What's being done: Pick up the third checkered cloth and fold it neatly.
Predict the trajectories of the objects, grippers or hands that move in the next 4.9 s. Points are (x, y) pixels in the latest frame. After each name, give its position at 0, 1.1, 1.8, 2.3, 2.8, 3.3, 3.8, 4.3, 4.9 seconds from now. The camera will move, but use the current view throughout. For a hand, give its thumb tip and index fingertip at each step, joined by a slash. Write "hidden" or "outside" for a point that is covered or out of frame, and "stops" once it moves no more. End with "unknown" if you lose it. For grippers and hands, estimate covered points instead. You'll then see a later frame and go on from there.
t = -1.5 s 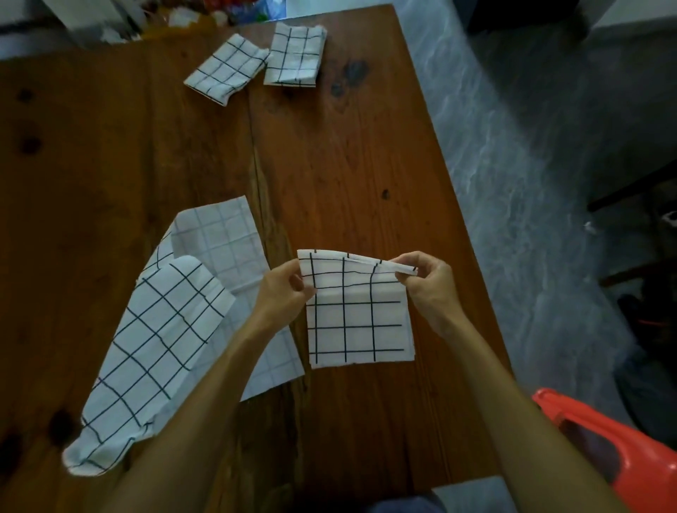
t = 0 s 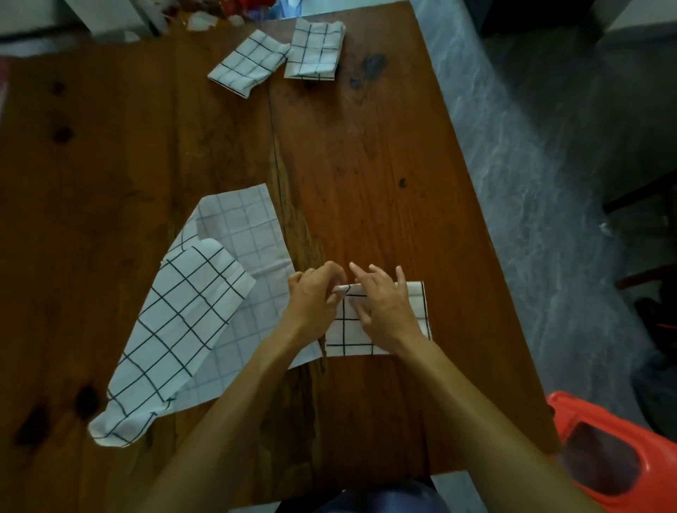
white checkered cloth: (377, 318) (129, 502) outside outside (134, 459) (129, 426) (165, 430) (136, 417) (219, 448)
left hand: (339, 287)/(344, 283) (26, 452)/(33, 421) (20, 465)/outside (133, 483)/(139, 474) outside/(6, 390) (109, 352)/(114, 380) (92, 352)/(105, 368) (134, 373)/(150, 364) (188, 432)/(170, 397)
right hand: (353, 296)/(354, 260) (188, 447)/(140, 448) (148, 480)/(111, 466) (120, 463)/outside (204, 413)/(228, 418) (315, 374)/(308, 357) (221, 390)/(233, 400) (295, 378)/(299, 332) (280, 435)/(255, 496)

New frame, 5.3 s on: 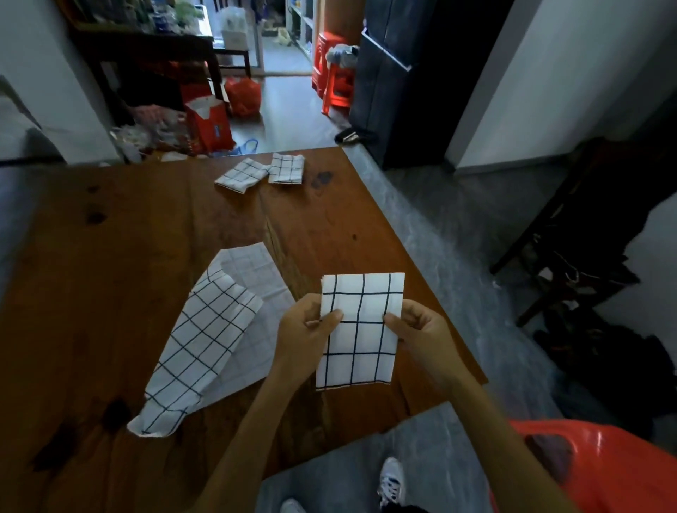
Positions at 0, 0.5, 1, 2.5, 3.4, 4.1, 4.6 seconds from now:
white checkered cloth: (360, 329) (540, 336) (671, 321) (437, 115) (333, 60) (230, 69) (201, 95)
left hand: (337, 308)/(340, 300) (530, 322)/(538, 311) (661, 306)/(668, 293) (440, 100)/(428, 99) (330, 56)/(320, 49) (231, 65)/(220, 67) (211, 99)/(203, 97)
right hand: (387, 314)/(381, 303) (563, 330)/(559, 311) outside (443, 111)/(436, 101) (339, 55)/(328, 46) (227, 67)/(206, 60) (193, 93)/(172, 94)

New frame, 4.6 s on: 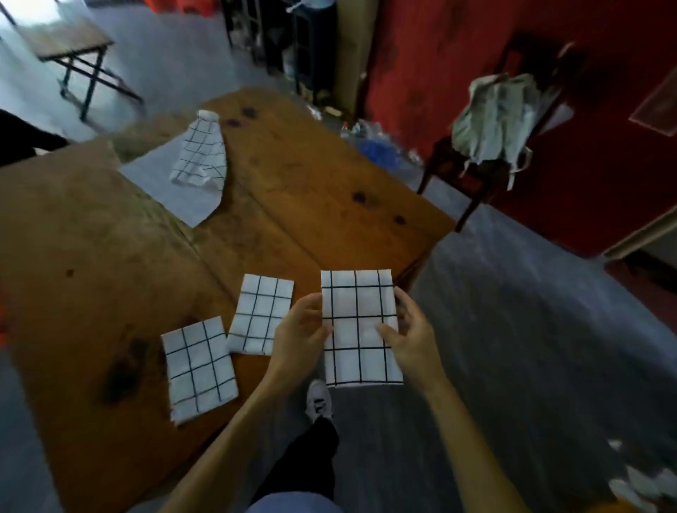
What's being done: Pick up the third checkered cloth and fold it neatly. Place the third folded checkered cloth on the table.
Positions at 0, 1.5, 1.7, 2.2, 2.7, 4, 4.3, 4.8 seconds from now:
white checkered cloth: (361, 327) (320, 252) stops
left hand: (331, 321)/(330, 296) (186, 273)/(166, 279) (1, 418)/outside unknown
right hand: (375, 321)/(392, 287) (214, 245)/(200, 241) (79, 344)/(54, 343) outside outside outside outside outside

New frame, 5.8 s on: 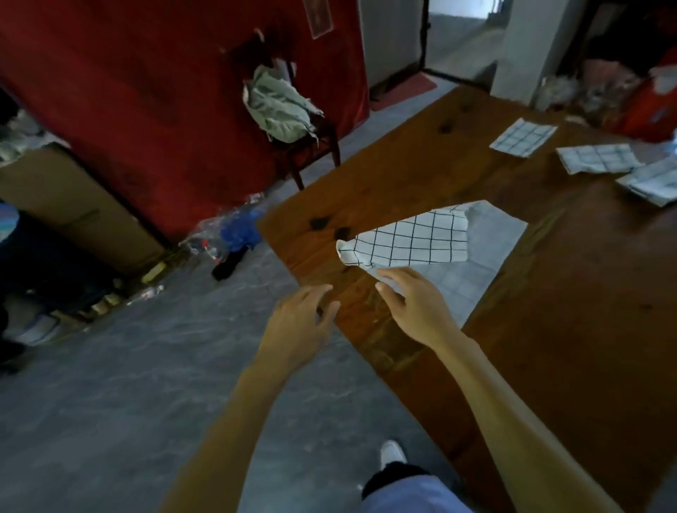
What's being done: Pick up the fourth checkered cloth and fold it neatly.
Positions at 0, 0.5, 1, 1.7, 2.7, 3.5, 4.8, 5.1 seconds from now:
white checkered cloth: (439, 251) (439, 251) (432, 253) (435, 237) (490, 262) (536, 162) (353, 262) (361, 278)
left hand: (336, 301)/(329, 285) (336, 261)/(340, 244) (343, 248)/(347, 245) (382, 233)/(383, 232) (523, 183)/(562, 182) (504, 2)/outside (305, 249)/(308, 248) (315, 239)/(315, 239)
right hand: (379, 283)/(376, 270) (374, 261)/(378, 254) (355, 244)/(364, 241) (412, 229)/(397, 243) (579, 223)/(550, 204) outside (379, 325)/(382, 318) (406, 294)/(411, 298)

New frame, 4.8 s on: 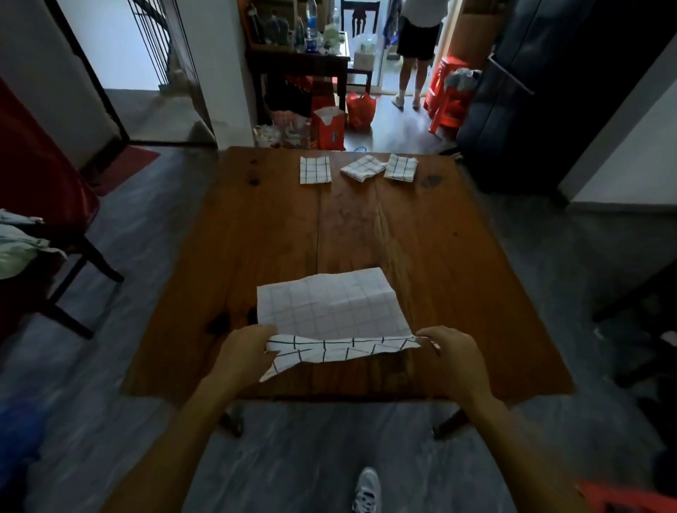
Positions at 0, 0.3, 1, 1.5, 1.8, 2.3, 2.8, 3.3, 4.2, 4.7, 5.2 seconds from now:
white checkered cloth: (332, 320) (342, 329) (350, 321) (343, 325) stops
left hand: (280, 346)/(281, 343) (272, 331)/(274, 330) (303, 284)/(278, 257) (318, 318)/(305, 302) (317, 324)/(302, 305) (322, 326)/(312, 305) (318, 326)/(308, 306) (308, 326)/(301, 304) (304, 328)/(298, 306) (299, 335)/(295, 311) (314, 366)/(313, 364)
right hand: (420, 341)/(416, 335) (396, 309)/(398, 309) (397, 296)/(404, 288) (353, 326)/(359, 313) (353, 333)/(361, 314) (353, 333)/(364, 312) (352, 341)/(365, 321) (363, 338)/(372, 320) (370, 341)/(379, 321) (376, 350)/(385, 331) (342, 368)/(339, 363)

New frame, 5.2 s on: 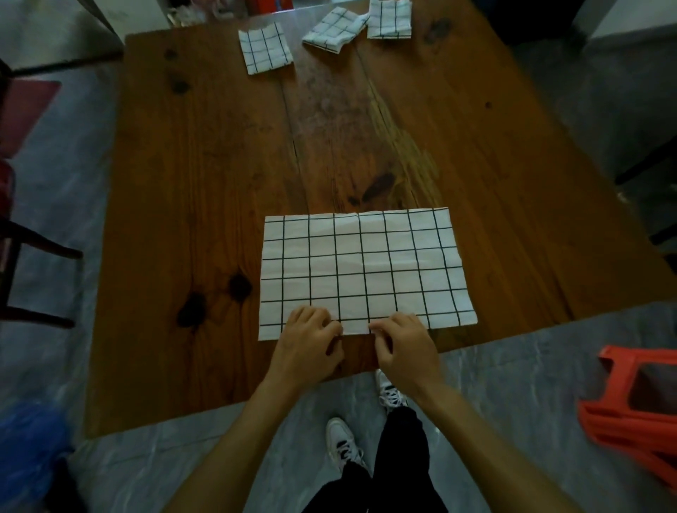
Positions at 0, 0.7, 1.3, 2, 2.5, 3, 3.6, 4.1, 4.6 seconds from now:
white checkered cloth: (363, 273) (363, 273) (361, 271) (382, 261) (385, 236) (417, 237) (432, 185) (410, 150) (403, 100)
left hand: (339, 342)/(336, 336) (335, 337)/(333, 332) (332, 324)/(331, 328) (372, 275)/(365, 266) (380, 199)/(377, 156) (440, 151)/(440, 169) (403, 187)/(414, 203) (424, 29)/(429, 54) outside
right hand: (376, 333)/(370, 326) (375, 336)/(372, 326) (370, 327)/(369, 313) (397, 254)/(390, 238) (425, 196)/(397, 187) (489, 126)/(469, 119) (506, 21)/(497, 63) (452, 26)/(451, 31) outside

